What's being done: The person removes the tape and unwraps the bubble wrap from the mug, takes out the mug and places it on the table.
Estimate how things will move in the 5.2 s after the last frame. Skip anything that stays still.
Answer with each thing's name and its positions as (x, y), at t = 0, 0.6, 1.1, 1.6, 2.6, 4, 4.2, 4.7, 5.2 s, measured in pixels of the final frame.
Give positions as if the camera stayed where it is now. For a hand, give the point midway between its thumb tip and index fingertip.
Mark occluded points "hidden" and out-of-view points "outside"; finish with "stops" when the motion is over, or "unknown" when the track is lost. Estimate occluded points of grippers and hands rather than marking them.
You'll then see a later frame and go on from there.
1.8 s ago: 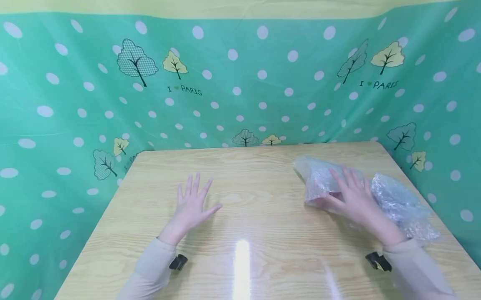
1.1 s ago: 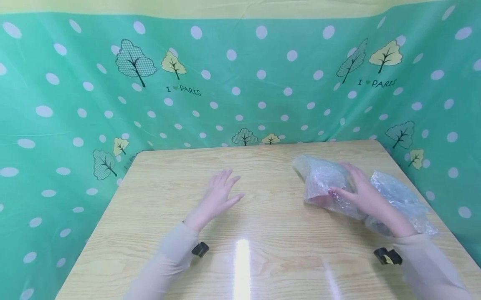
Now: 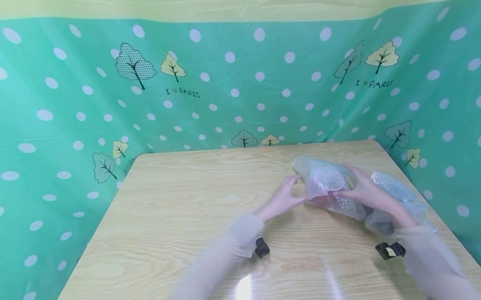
red mug with white interior: (323, 187) (324, 187) (325, 187) (318, 188) (281, 195) (267, 204) stops
bubble wrap sheet: (328, 187) (329, 186) (329, 186) (323, 187) (283, 193) (268, 199) stops
left hand: (305, 187) (314, 186) (315, 184) (309, 186) (268, 194) (253, 206) (250, 204) (248, 210) (251, 210)
right hand: (337, 178) (336, 183) (337, 182) (331, 186) (290, 192) (273, 202) (274, 202) (269, 199) (265, 199)

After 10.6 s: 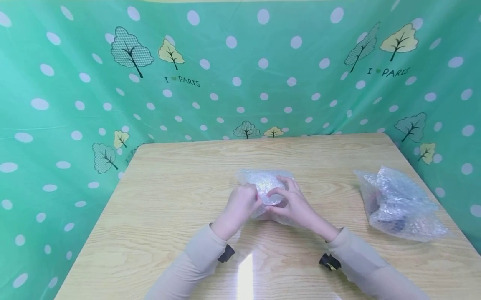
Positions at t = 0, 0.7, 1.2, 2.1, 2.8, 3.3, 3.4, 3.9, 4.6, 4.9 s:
left hand: (254, 199) (251, 199) (248, 200) (253, 198) (249, 201) (246, 205) (246, 206) (245, 210) stops

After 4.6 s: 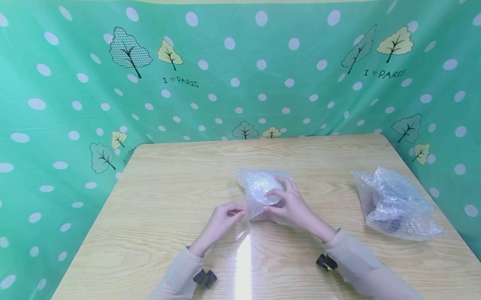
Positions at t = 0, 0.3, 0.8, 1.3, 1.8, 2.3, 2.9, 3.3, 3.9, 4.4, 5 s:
clear tape strip: (243, 224) (242, 224) (244, 222) (247, 225) (248, 226) (244, 232) (239, 236) hidden hidden hidden hidden
left hand: (243, 213) (242, 213) (243, 200) (258, 205) (257, 205) (250, 207) (236, 210) (222, 214) (215, 217) (222, 200) (270, 192)
right hand: (263, 206) (263, 206) (266, 198) (269, 188) (273, 179) (279, 169) stops

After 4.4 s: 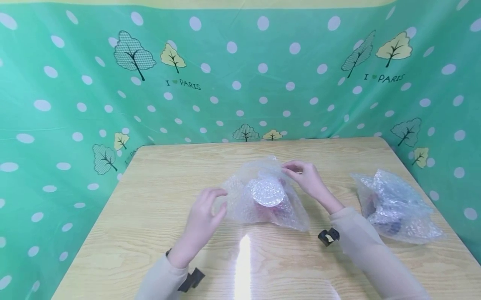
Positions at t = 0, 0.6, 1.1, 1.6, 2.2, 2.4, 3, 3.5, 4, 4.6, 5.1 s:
left hand: (223, 201) (271, 193) (270, 200) (269, 201) unknown
right hand: (281, 169) (281, 169) (283, 164) (279, 152) (278, 142) (278, 144) (278, 183) (276, 190) (277, 191) (296, 184) (310, 184)

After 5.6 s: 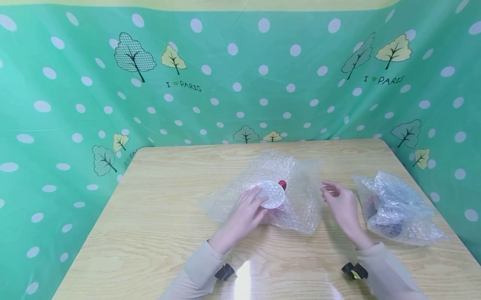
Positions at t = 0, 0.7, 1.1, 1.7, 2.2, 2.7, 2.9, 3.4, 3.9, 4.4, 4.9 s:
bubble wrap sheet: (270, 194) (270, 194) (270, 195) (271, 201) (270, 209) (270, 213) stops
left hand: (265, 205) (260, 201) (247, 193) (240, 223) (241, 256) (242, 255) (244, 236) (246, 208) (255, 200) (260, 204) (264, 203)
right hand: (322, 187) (290, 205) (288, 209) (289, 231) (289, 255) (290, 253) (291, 235) (292, 196) (284, 186) (279, 193) (277, 196)

